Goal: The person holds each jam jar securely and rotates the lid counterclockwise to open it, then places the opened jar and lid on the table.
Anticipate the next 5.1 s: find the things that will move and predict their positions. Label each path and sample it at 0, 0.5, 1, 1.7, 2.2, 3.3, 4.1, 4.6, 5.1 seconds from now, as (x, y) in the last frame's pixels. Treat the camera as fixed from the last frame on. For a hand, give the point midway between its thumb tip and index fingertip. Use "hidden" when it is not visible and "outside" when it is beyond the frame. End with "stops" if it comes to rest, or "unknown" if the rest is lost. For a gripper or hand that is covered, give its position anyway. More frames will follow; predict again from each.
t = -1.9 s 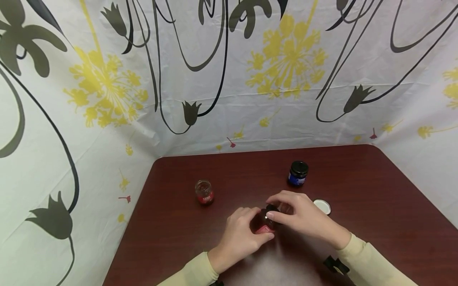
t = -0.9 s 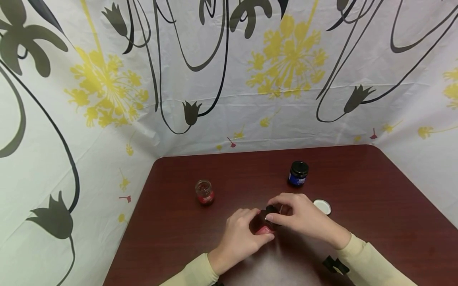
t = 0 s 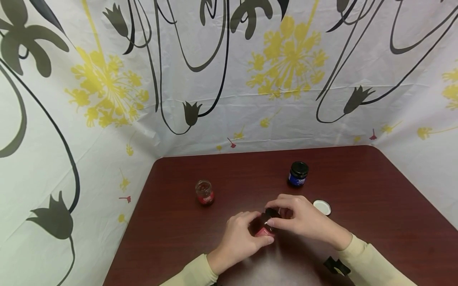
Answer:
jam jar with pink-red label: (265, 227) (265, 229) (265, 231) (266, 233) (266, 234) (266, 227) (263, 223) (259, 221) (255, 217)
black jar lid with white inside: (271, 215) (271, 218) (272, 220) (274, 222) (275, 223) (280, 218) (283, 219) (285, 224) (290, 227)
left hand: (273, 228) (271, 228) (273, 231) (275, 234) (276, 236) (273, 231) (270, 227) (267, 224) (262, 219)
right hand: (271, 216) (271, 219) (272, 221) (273, 223) (275, 224) (280, 220) (284, 220) (286, 226) (292, 227)

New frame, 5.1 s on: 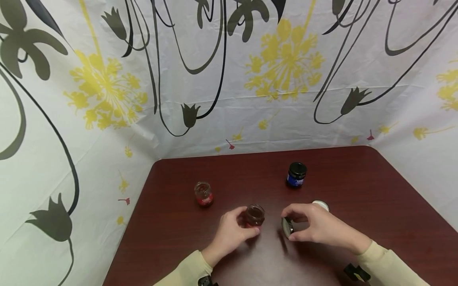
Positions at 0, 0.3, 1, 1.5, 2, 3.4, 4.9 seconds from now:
jam jar with pink-red label: (253, 218) (251, 215) (246, 208) (244, 204) (241, 199) (233, 193) (230, 188)
black jar lid with white inside: (288, 227) (291, 224) (297, 214) (301, 211) (311, 209) (329, 204) (338, 205)
left hand: (260, 220) (258, 217) (253, 210) (251, 206) (248, 201) (240, 193) (236, 188)
right hand: (290, 228) (294, 224) (302, 215) (310, 215) (319, 212) (336, 207) (344, 208)

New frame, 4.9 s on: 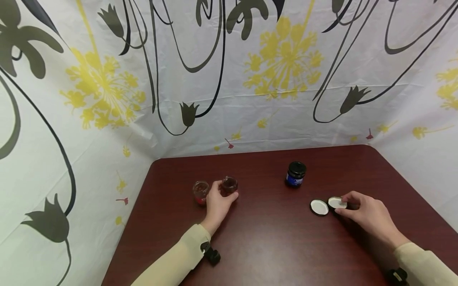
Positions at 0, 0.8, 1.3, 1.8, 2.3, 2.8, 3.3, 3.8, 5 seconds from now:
left hand: (235, 187) (237, 186) (237, 187) (235, 182) (235, 178) (241, 174) (262, 173) (280, 168) (299, 170)

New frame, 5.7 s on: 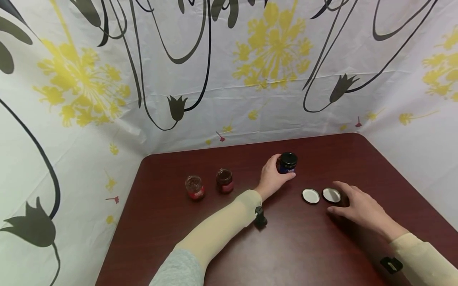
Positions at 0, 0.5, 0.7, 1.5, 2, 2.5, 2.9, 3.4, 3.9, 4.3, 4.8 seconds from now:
jam jar with blue label: (287, 165) (287, 166) (286, 165) (286, 166) (284, 165) (281, 163) (280, 165) (276, 166) (273, 172) (267, 175) (264, 178)
black lid of blue-label jar: (288, 158) (288, 159) (289, 158) (288, 160) (286, 158) (284, 155) (282, 158) (279, 159) (276, 165) (270, 167) (268, 171)
left hand: (293, 164) (293, 164) (294, 164) (293, 165) (292, 164) (289, 161) (288, 164) (284, 165) (281, 171) (275, 174) (272, 177)
right hand: (334, 195) (335, 196) (335, 197) (335, 197) (334, 196) (333, 194) (331, 191) (327, 186) (319, 183) (314, 180) (307, 179)

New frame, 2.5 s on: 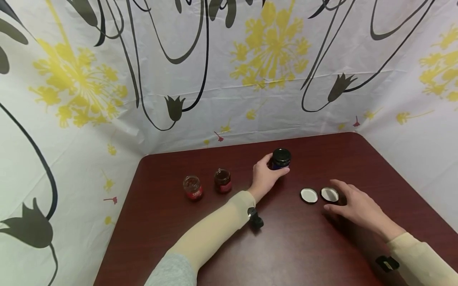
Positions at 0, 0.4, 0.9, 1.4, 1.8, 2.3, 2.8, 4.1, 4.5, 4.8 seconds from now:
jam jar with blue label: (279, 163) (278, 165) (274, 166) (271, 172) (265, 174) (262, 178) (261, 181) (258, 190) stops
black lid of blue-label jar: (282, 155) (280, 158) (277, 159) (274, 165) (268, 167) (266, 171) (266, 175) (266, 185) stops
left hand: (288, 161) (287, 163) (282, 164) (279, 171) (273, 174) (270, 176) (269, 180) (268, 191) stops
right hand: (331, 193) (329, 191) (325, 186) (317, 182) (312, 180) (305, 179) (299, 179) (284, 182) (279, 185) (277, 187)

